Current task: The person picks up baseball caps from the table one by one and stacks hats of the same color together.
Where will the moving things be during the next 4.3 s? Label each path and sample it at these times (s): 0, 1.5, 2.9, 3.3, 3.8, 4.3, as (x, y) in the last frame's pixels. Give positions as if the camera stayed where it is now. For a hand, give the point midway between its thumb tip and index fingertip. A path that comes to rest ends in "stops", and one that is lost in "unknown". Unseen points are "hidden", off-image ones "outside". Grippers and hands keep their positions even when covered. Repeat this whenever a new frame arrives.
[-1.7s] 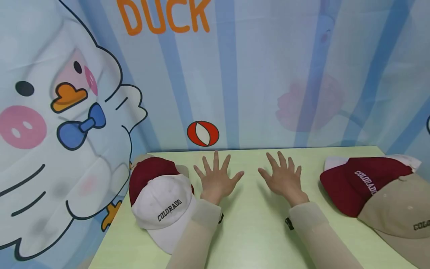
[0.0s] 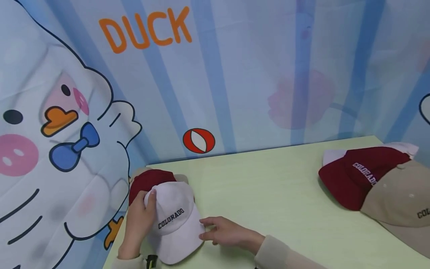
white baseball cap: (173, 219) (221, 199) (219, 189) (220, 190) (206, 188) (206, 188)
left hand: (158, 189) (215, 164) (217, 162) (217, 163) (235, 158) (274, 171)
right hand: (200, 222) (236, 167) (235, 160) (236, 161) (250, 168) (291, 170)

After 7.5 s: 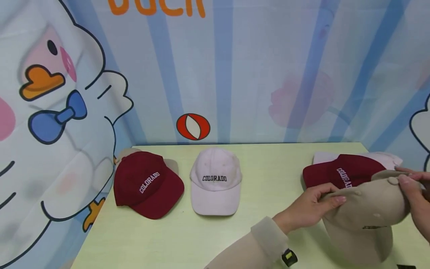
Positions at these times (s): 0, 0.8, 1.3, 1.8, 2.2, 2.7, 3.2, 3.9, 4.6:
beige baseball cap: (366, 213) (306, 195) (281, 180) (272, 177) (268, 178) (266, 179) (267, 179) (271, 175) (271, 175)
left hand: (332, 196) (278, 163) (255, 154) (243, 151) (244, 150) (247, 152) (249, 152) (219, 160) (149, 161)

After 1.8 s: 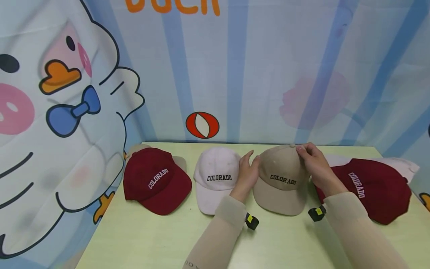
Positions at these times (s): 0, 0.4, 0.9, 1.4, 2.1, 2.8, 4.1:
left hand: (252, 151) (252, 150) (256, 153) (258, 153) (228, 159) (158, 158) (147, 146)
right hand: (289, 148) (281, 148) (279, 147) (279, 146) (236, 166) (191, 190) (193, 193)

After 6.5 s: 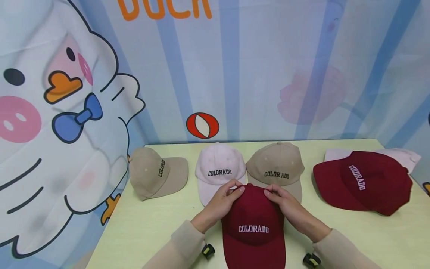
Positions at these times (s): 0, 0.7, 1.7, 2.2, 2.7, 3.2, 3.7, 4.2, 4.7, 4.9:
dark red baseball cap: (253, 226) (253, 221) (249, 214) stops
dark red baseball cap: (364, 182) (364, 182) (364, 182) (364, 182) (364, 181) (360, 181) (350, 179) (332, 181) (300, 210) (286, 220)
left hand: (242, 186) (242, 180) (296, 181) (326, 194) unknown
right hand: (259, 188) (259, 183) (320, 178) (367, 172) (388, 169) (383, 161) (372, 152) (354, 152) (317, 168) (303, 178)

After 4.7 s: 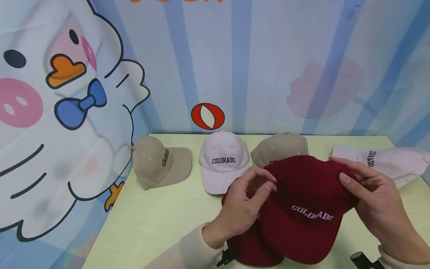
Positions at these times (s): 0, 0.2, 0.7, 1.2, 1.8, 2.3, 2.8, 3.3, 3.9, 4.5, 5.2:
dark red baseball cap: (308, 208) (293, 217) (272, 228) (265, 233) (260, 226) (259, 221) (258, 219) (259, 218) stops
left hand: (269, 180) (255, 165) (263, 192) (254, 194) (244, 188) (246, 186) (244, 181) (242, 180) (236, 177) (208, 167) (171, 154)
right hand: (326, 165) (311, 174) (278, 189) (273, 192) (270, 191) (270, 190) (269, 186) (268, 186) (269, 182) (254, 178) (203, 172)

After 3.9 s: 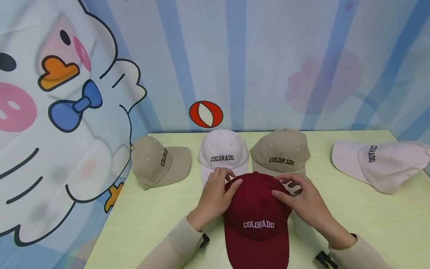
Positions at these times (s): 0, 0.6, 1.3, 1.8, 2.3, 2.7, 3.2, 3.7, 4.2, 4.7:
beige baseball cap: (159, 161) (159, 161) (159, 161) (159, 161) (158, 162) (162, 164) (163, 156) (173, 149) (195, 145) (233, 149)
left hand: (235, 176) (207, 166) (169, 153) (149, 152) (144, 153) (150, 147) (154, 139) (168, 137) (188, 136) (229, 138)
right hand: (268, 180) (253, 176) (201, 171) (191, 162) (189, 161) (189, 164) (189, 165) (195, 162) (221, 136) (241, 114)

